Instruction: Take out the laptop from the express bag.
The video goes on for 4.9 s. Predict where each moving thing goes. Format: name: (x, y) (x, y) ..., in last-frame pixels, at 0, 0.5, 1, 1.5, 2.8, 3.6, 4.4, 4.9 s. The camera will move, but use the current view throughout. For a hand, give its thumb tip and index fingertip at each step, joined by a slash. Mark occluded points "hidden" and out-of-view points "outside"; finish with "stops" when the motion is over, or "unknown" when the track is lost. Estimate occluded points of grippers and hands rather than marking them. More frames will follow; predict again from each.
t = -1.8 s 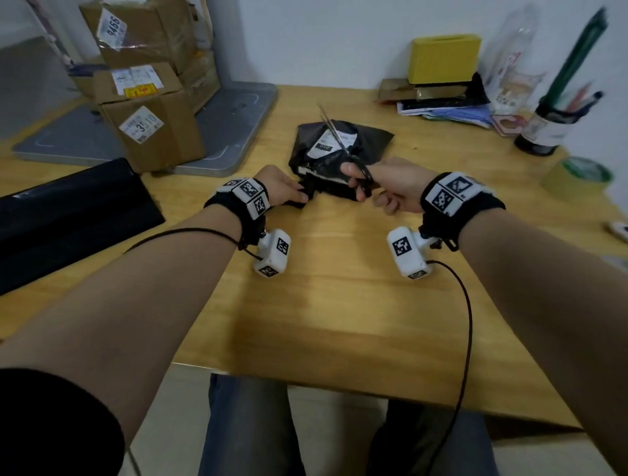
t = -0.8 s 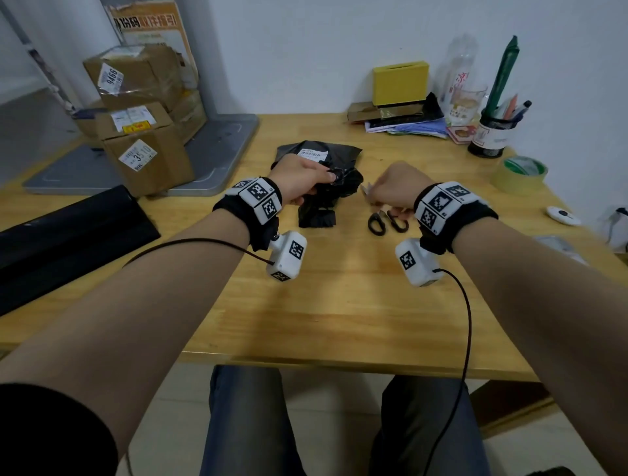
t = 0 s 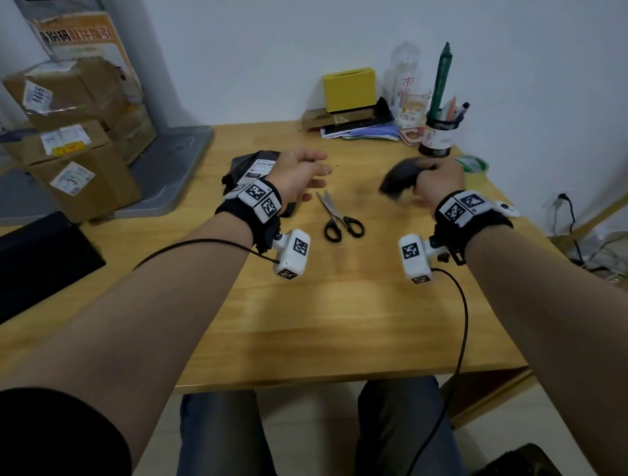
black plastic express bag: (253, 175) (277, 179) (261, 176) (262, 177) (263, 172) (256, 169) (244, 171) (304, 169)
strip of black plastic: (402, 177) (397, 183) (390, 191) stops
brown notebook: hidden hidden hidden (244, 191) (244, 191) (243, 187) (194, 192) (206, 195)
white express label: (258, 171) (269, 166) (252, 168) (255, 169) (263, 160) (248, 156) (230, 154) (308, 156)
left hand: (327, 168)/(328, 157) (253, 172)/(264, 155) (234, 202)/(242, 192) (223, 201)/(239, 185) (236, 188)/(233, 189) (243, 187)/(243, 183) (211, 197)/(201, 195) (188, 207)/(185, 211)
right hand: (418, 180)/(409, 164) (349, 170)/(333, 168) (261, 199)/(253, 205) (267, 199)/(266, 201) (289, 196)/(291, 200) (297, 168)/(303, 185) (297, 163)/(296, 168) (345, 163)/(331, 158)

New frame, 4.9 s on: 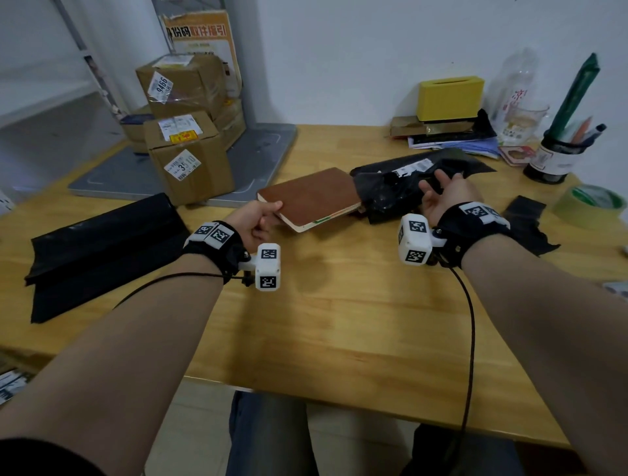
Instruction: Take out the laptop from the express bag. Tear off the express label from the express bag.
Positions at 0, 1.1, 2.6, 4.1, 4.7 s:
black plastic express bag: (412, 183) (372, 205) (342, 224) (382, 138) (391, 134)
brown notebook: (311, 198) (365, 122) (453, 167) stops
white express label: (413, 169) (357, 203) (334, 214) (363, 171) (368, 169)
left hand: (281, 206)/(278, 209) (340, 152)/(336, 159) (329, 198)/(310, 209) (334, 168)/(351, 159) (347, 139)/(352, 147)
right hand: (454, 180)/(441, 174) (370, 147)/(366, 165) (359, 196)/(355, 207) (359, 154)/(355, 138) (359, 144)/(354, 141)

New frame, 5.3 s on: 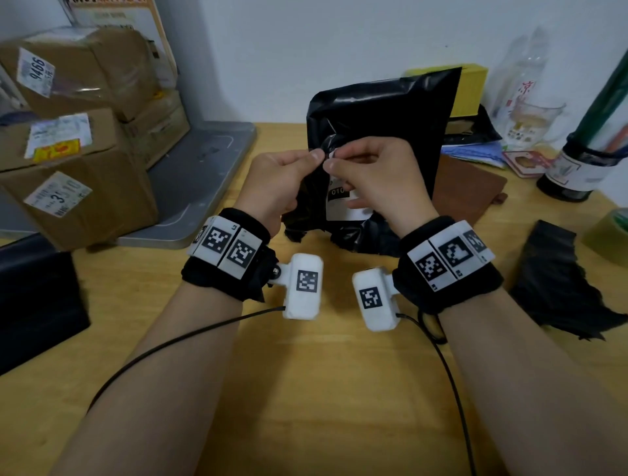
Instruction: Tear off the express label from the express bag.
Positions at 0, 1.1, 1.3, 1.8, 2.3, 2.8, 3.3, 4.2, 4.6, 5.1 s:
black plastic express bag: (378, 137) (359, 140) (363, 135) (346, 145) (345, 164) (342, 166) (334, 152) (330, 153) (353, 134) (354, 130)
white express label: (343, 191) (341, 186) (339, 179) (340, 187) (345, 174) (339, 156) (343, 171) (342, 179) (340, 176) (332, 171)
left hand: (318, 151)/(324, 157) (305, 150)/(307, 154) (306, 158)/(295, 145) (315, 139)/(327, 119) (337, 146)/(326, 140) (319, 151)/(316, 154) (288, 140)/(285, 118) (296, 150)/(295, 104) (334, 146)/(310, 143) (306, 148)/(293, 144)
right hand: (325, 159)/(331, 156) (341, 153)/(335, 156) (339, 150)/(333, 148) (329, 149)/(323, 152) (346, 142)/(340, 146) (344, 139)/(339, 141) (348, 148)/(341, 152) (330, 138)/(333, 162) (340, 141)/(343, 157) (334, 149)/(331, 161)

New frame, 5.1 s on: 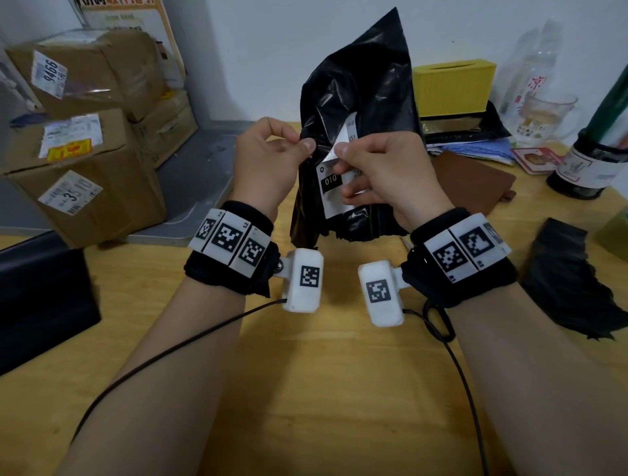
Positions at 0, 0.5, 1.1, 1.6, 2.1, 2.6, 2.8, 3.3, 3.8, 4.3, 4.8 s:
black plastic express bag: (358, 128) (351, 126) (342, 125) (339, 126) (335, 131) (333, 130) (333, 129) (341, 144) (329, 149) (339, 156) (343, 155)
white express label: (337, 169) (335, 167) (333, 167) (331, 165) (331, 168) (330, 168) (330, 167) (334, 181) (326, 179) (329, 191) (335, 180)
left hand: (311, 146)/(297, 142) (305, 142)/(290, 140) (293, 139)/(278, 141) (287, 140)/(273, 141) (286, 147)/(272, 150) (282, 145)/(268, 149) (280, 145)/(263, 152) (276, 158)/(278, 149) (306, 119)/(284, 98) (315, 131)/(312, 134) (298, 128)/(295, 132)
right hand: (338, 146)/(336, 158) (343, 149)/(341, 160) (346, 152)/(343, 164) (346, 154)/(345, 165) (347, 160)/(346, 173) (349, 161)/(347, 174) (349, 161)/(348, 173) (350, 161)/(345, 152) (342, 174)/(318, 145) (327, 148)/(327, 161) (340, 147)/(337, 161)

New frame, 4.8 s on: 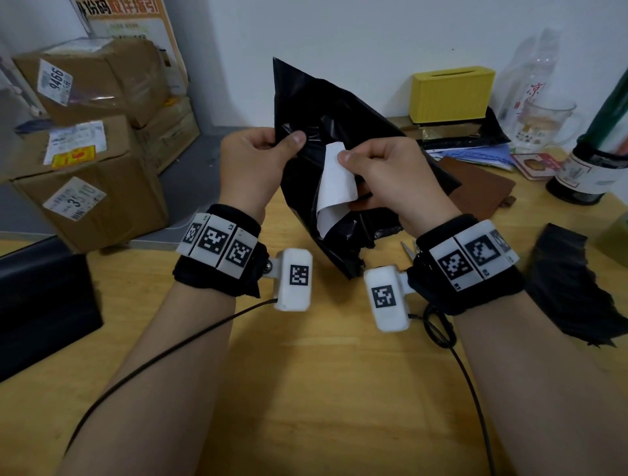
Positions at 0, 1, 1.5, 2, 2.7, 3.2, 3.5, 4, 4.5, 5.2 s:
black plastic express bag: (343, 162) (318, 144) (313, 141) (302, 144) (330, 184) (331, 269) (333, 263) (343, 259) (340, 243) (329, 236)
white express label: (336, 186) (343, 160) (347, 155) (352, 152) (350, 159) (349, 183) (358, 181) (357, 166) (353, 164) (363, 158)
left hand: (299, 135)/(296, 139) (266, 137)/(270, 150) (256, 141)/(259, 154) (250, 150)/(247, 162) (293, 138)/(275, 97) (304, 187)/(315, 164) (338, 222)/(342, 199) (335, 213)/(345, 178) (335, 208)/(318, 177) (329, 208)/(315, 189)
right hand: (340, 154)/(338, 168) (362, 144)/(359, 159) (368, 140)/(366, 157) (378, 136)/(380, 154) (350, 138)/(357, 151) (355, 158)/(364, 172) (361, 156)/(358, 174) (361, 141)/(364, 154) (379, 137)/(386, 157) (401, 131)/(395, 152)

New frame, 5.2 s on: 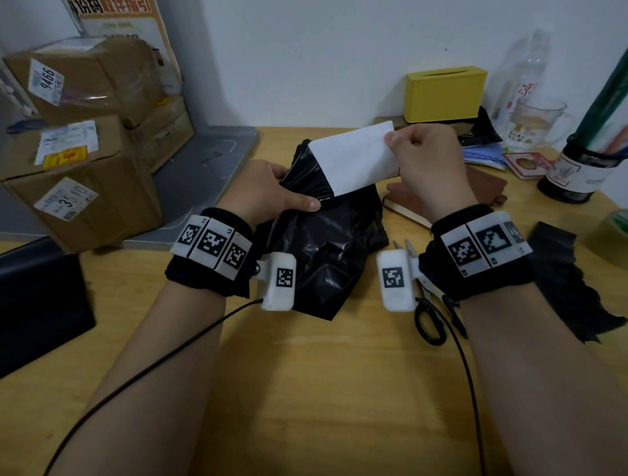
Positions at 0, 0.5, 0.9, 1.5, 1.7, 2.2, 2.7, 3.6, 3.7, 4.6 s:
black plastic express bag: (322, 236) (313, 230) (309, 229) (349, 221) (344, 224) (309, 206) (305, 202) (298, 207) (290, 187) (261, 229)
white express label: (354, 158) (357, 156) (356, 157) (357, 145) (352, 144) (353, 153) (355, 147) (352, 157) (387, 138) (344, 293)
left hand: (321, 208)/(307, 189) (310, 202)/(291, 182) (303, 200)/(284, 181) (340, 195)/(324, 158) (333, 187)/(329, 178) (293, 173)/(295, 175) (283, 174)/(285, 176) (272, 179)/(270, 182) (254, 181)/(255, 187) (292, 257)/(296, 264)
right hand: (392, 131)/(387, 152) (397, 129)/(388, 145) (396, 130)/(387, 144) (365, 115)/(364, 133) (358, 115)/(355, 133) (388, 120)/(382, 138) (398, 121)/(392, 140) (395, 131)/(387, 146) (426, 122)/(410, 129) (335, 255)/(338, 256)

